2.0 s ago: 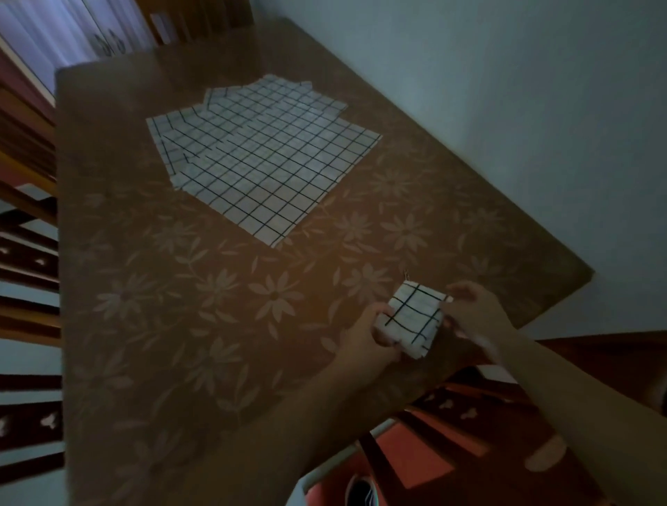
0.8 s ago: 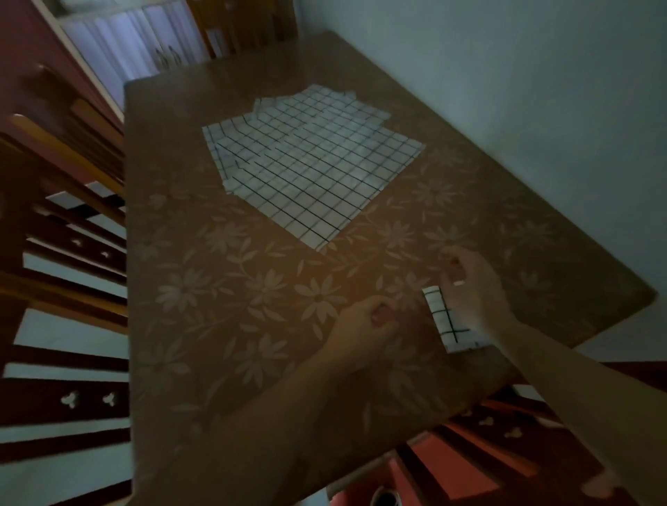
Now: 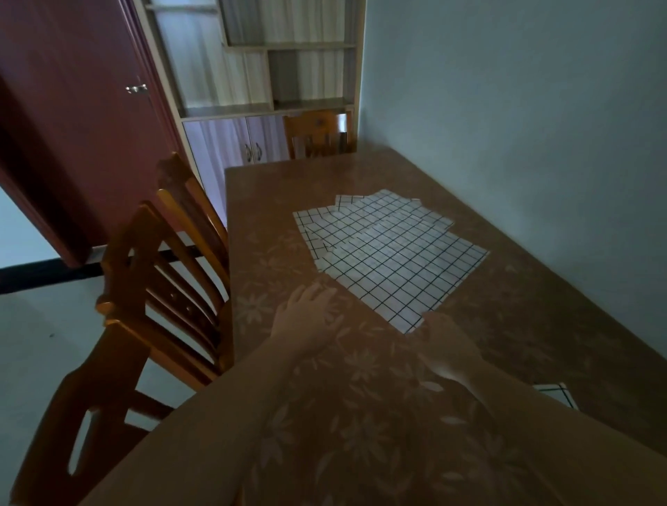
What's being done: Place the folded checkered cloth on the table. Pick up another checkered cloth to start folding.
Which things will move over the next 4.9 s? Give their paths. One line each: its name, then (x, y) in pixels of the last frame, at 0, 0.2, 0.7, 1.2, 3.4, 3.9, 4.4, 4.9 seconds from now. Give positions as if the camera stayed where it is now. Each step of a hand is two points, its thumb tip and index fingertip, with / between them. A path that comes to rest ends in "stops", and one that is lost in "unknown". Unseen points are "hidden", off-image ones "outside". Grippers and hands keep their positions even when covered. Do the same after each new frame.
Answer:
white checkered cloth: (403, 269) (403, 269) (403, 269) (398, 282) (440, 363) (406, 403) (410, 372) (396, 395)
left hand: (343, 310)/(334, 283) (353, 299)/(347, 276) (374, 293)/(367, 277) (389, 312)/(378, 287) (345, 322)/(341, 323) (319, 390)/(322, 365) (306, 348)/(308, 335) (312, 377)/(318, 346)
right hand: (400, 326)/(415, 330) (400, 312)/(415, 296) (393, 311)/(415, 294) (415, 322)/(409, 320) unknown

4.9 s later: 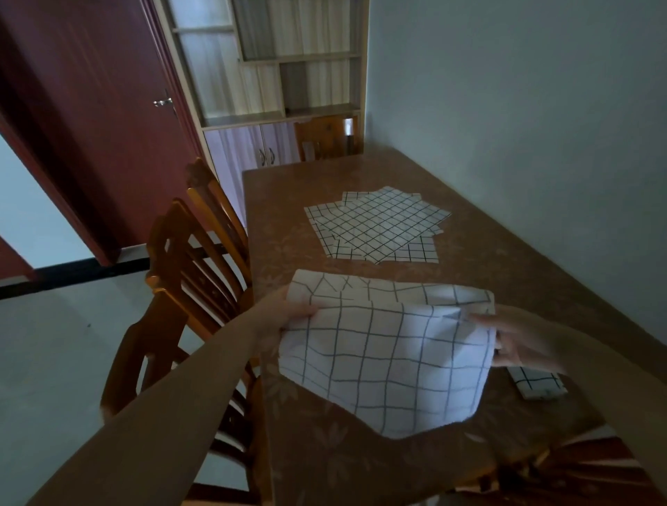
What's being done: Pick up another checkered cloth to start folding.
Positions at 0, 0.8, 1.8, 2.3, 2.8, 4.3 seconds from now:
white checkered cloth: (388, 339) (377, 393) (375, 376) (379, 364) (377, 354) (375, 339)
left hand: (319, 314)/(324, 295) (368, 443)/(365, 424) (376, 504)/(372, 438) (318, 379)/(311, 372) (316, 342)/(314, 345) (369, 345)/(358, 319)
right hand: (465, 326)/(455, 319) (443, 397)/(446, 394) (407, 443)/(405, 446) (450, 383)/(454, 382) (432, 338)/(443, 342) (384, 351)/(392, 328)

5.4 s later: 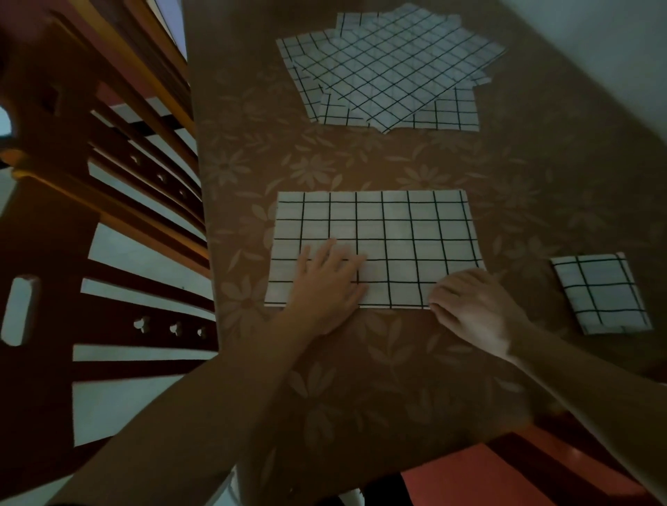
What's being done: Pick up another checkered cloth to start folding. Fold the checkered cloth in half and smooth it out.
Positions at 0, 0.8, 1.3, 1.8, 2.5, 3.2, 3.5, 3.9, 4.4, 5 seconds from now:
white checkered cloth: (375, 248) (362, 238) (389, 220) (387, 153) (388, 103) (387, 258) (387, 262) (388, 265) (393, 268) (385, 268)
left hand: (366, 281)/(364, 253) (364, 271)/(365, 273) (336, 231)/(337, 235) (323, 170)/(324, 170) (305, 82)/(307, 65) (323, 270)/(317, 285) (324, 271)/(315, 287) (324, 274)/(310, 290) (375, 278)/(368, 240) (374, 277)/(368, 238)
right hand: (436, 307)/(433, 304) (404, 304)/(402, 256) unknown

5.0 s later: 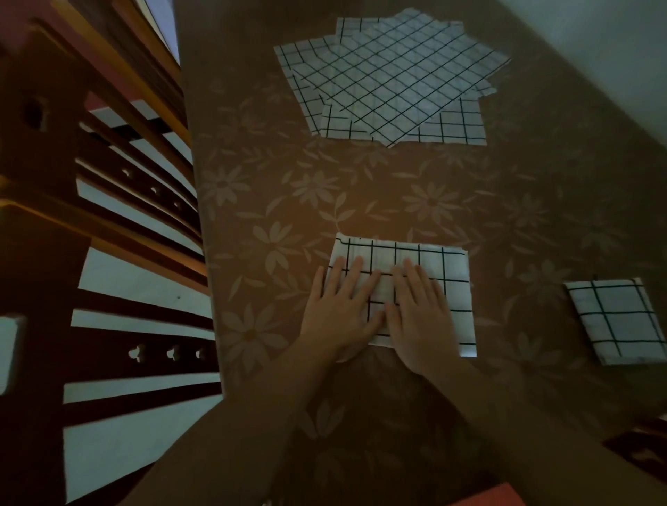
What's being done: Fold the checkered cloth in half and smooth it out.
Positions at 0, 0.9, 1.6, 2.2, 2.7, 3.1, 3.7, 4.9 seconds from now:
white checkered cloth: (394, 295) (398, 292) (395, 291) (379, 288) (413, 269) (400, 333) (392, 319) (367, 343)
left hand: (384, 305)/(376, 263) (394, 290)/(377, 246) (361, 289)/(363, 265) (328, 263)/(312, 244) (361, 272)/(369, 271) (351, 289)/(352, 295) (337, 268)/(342, 278) (384, 250)/(372, 248)
right hand: (388, 300)/(396, 269) (411, 297)/(428, 262) (400, 313)/(406, 280) (396, 310)/(400, 316) (514, 227)/(490, 240) (464, 303)/(467, 290) (469, 277)/(481, 239) (429, 277)/(409, 252)

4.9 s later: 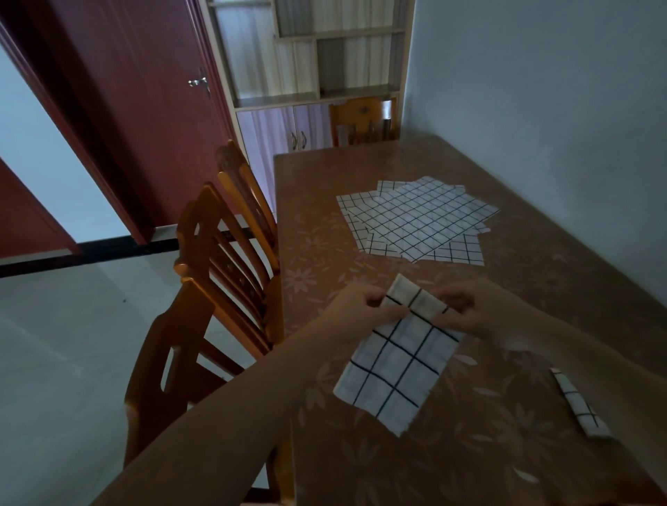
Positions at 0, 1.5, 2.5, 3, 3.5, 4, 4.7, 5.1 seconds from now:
white checkered cloth: (398, 355) (404, 357) (399, 322) (397, 316) (399, 331) (413, 371) (400, 371) (386, 346)
left hand: (406, 307)/(401, 309) (372, 332)/(369, 343) (372, 320)/(377, 330) (367, 321)/(378, 306) (362, 295)/(380, 318) (389, 326)/(396, 330) (382, 295)/(373, 327) (363, 281)/(353, 312)
right hand: (426, 319)/(418, 309) (425, 270)/(421, 299) (409, 347)/(399, 339) (431, 326)/(403, 320) (445, 309)/(416, 322) (396, 310)/(396, 333) (388, 301)/(403, 329) (403, 325)/(406, 345)

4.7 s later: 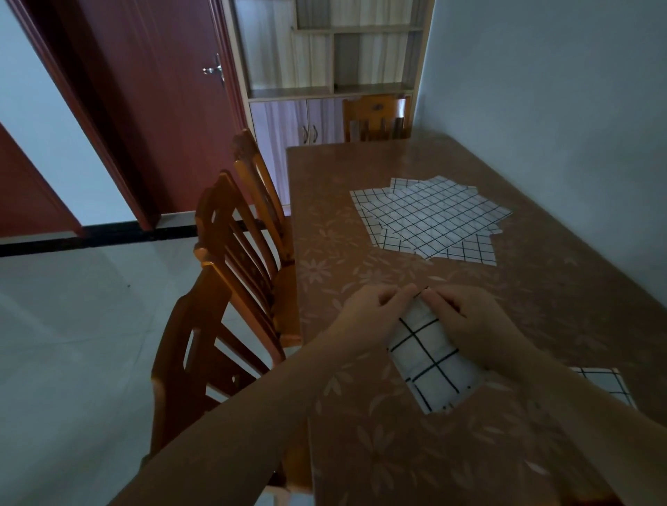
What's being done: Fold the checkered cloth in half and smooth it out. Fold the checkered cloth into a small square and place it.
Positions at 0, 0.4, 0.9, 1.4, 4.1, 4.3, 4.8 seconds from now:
white checkered cloth: (432, 357) (420, 333) (434, 322) (427, 343) (287, 332) (287, 332) hidden
left hand: (415, 284)/(402, 315) (397, 269)/(384, 300) (424, 337)/(425, 329) (404, 346)/(407, 364) (220, 198)/(238, 189) (210, 172)/(229, 165) (271, 160)/(286, 154)
right hand: (422, 289)/(434, 318) (435, 314)/(438, 333) (451, 286)/(443, 310) (446, 305)/(439, 326) (224, 222)/(256, 216) (213, 197)/(255, 209) (288, 191)/(307, 205)

